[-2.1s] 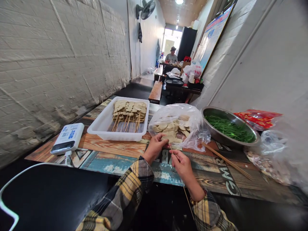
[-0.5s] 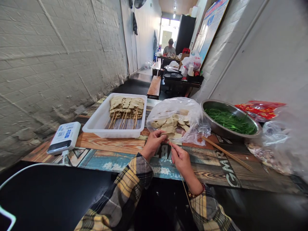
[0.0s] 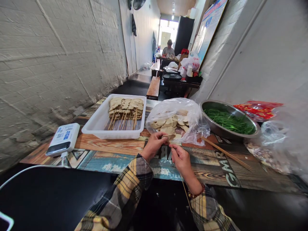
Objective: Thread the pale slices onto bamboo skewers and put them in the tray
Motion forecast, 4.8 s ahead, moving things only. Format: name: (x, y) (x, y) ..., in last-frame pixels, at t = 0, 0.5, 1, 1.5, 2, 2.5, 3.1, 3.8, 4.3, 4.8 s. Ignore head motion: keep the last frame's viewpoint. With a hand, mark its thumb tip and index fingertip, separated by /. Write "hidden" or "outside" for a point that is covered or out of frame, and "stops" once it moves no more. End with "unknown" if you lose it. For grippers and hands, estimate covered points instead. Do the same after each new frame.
pale oval slice: (170, 137) (170, 139) (171, 140) (172, 140) (173, 140) stops
left hand: (170, 138)/(169, 138) (169, 137)/(168, 137) (168, 137)/(167, 140) (170, 139)/(168, 143) (169, 139)/(168, 140) (170, 139)/(170, 140) (172, 143)/(171, 145) (170, 137)/(167, 143) (164, 133)/(165, 135) (165, 133)/(167, 134)

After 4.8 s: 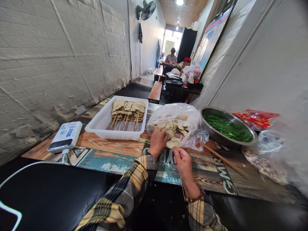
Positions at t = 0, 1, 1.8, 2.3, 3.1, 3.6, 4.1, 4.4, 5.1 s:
pale oval slice: (173, 144) (170, 146) (166, 148) stops
pale oval slice: hidden (156, 132) (156, 132) (156, 132) (160, 134) (161, 134) (164, 137) stops
left hand: (165, 136)/(166, 137) (158, 135)/(158, 136) (161, 134)/(159, 132) (161, 134)/(159, 132) (162, 137)/(161, 134) (163, 137)/(161, 135) (166, 140)/(163, 137) (167, 141)/(164, 137) (164, 137)/(161, 136)
right hand: (175, 149)/(172, 152) (172, 151)/(169, 154) (168, 154)/(166, 156) (168, 154)/(166, 157) (168, 153)/(166, 157) (168, 153)/(166, 157) (169, 152)/(167, 155) (170, 152)/(167, 154) (169, 153)/(166, 151)

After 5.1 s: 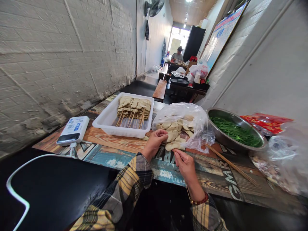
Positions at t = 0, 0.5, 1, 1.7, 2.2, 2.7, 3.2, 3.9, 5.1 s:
right hand: (175, 153)/(171, 151) (174, 153)/(170, 150) (174, 154)/(170, 151) (175, 153)/(171, 151) (175, 152)/(171, 153) (176, 151)/(173, 154) (174, 152)/(171, 154) (174, 153)/(171, 157) (174, 153)/(171, 157)

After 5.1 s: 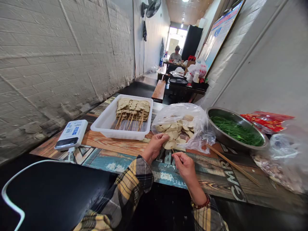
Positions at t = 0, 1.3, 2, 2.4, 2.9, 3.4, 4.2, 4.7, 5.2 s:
bamboo skewer: (182, 175) (186, 175) (194, 177) (191, 178) (188, 181) stops
pale oval slice: (170, 146) (179, 147) (187, 151) (184, 154) (178, 160) (177, 160) stops
pale oval slice: (170, 139) (178, 141) (187, 144) (183, 148) (175, 154) (174, 154) stops
pale oval slice: hidden hidden (163, 129) (169, 133) (167, 140) (167, 139) (167, 141) stops
right hand: (174, 155)/(171, 158) (181, 152)/(177, 156) (190, 157)/(185, 161) (187, 161)/(183, 165) (182, 166)/(180, 171) (180, 166)/(179, 170) stops

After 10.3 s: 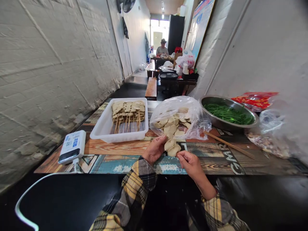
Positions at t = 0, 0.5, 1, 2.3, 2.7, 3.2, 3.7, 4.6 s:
bamboo skewer: (185, 166) (181, 163) (183, 162) (190, 161) (193, 160) (194, 159) (191, 159) (190, 167)
pale oval slice: (174, 150) (171, 148) (172, 149) (186, 143) (190, 142) (191, 142) (187, 142) (179, 154)
pale oval slice: (170, 145) (168, 143) (169, 144) (184, 137) (189, 136) (189, 136) (186, 136) (175, 149)
pale oval slice: (168, 137) (166, 136) (167, 136) (184, 132) (189, 131) (189, 130) (186, 131) (172, 144)
left hand: (167, 137)/(170, 137) (165, 136)/(166, 134) (168, 137)/(169, 136) (166, 134)/(166, 133) (166, 131)/(166, 130) (165, 130)/(164, 131) (167, 129)/(163, 128) (164, 135)/(162, 134)
right hand: (178, 155)/(177, 159) (176, 156)/(175, 160) (178, 155)/(176, 160) (188, 148)/(184, 153) (192, 147)/(187, 150) (193, 147)/(187, 151) (189, 149)/(185, 154) (183, 158)/(183, 164)

